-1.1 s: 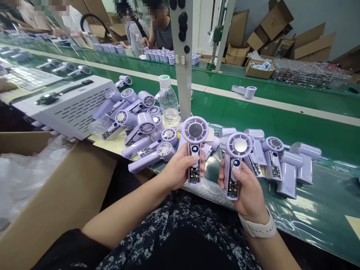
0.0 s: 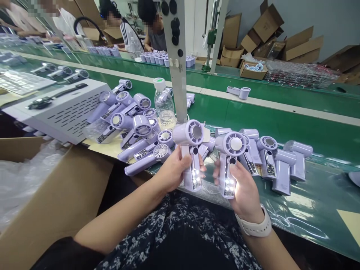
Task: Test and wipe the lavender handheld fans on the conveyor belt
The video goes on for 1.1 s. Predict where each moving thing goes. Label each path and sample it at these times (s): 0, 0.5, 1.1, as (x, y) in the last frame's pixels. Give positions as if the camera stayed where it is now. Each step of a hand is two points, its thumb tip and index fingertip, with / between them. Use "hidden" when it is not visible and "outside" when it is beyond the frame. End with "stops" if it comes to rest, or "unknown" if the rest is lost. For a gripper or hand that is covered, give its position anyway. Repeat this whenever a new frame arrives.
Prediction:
lavender handheld fan: (191, 151) (156, 160) (180, 175)
lavender handheld fan: (230, 160) (177, 158) (196, 178)
off-white wiping cloth: (206, 135) (192, 131) (195, 136)
left hand: (192, 153)/(199, 155) (146, 145)/(167, 168) (169, 154)/(188, 182)
right hand: (227, 163)/(217, 163) (201, 128)/(199, 131) (201, 134)/(200, 140)

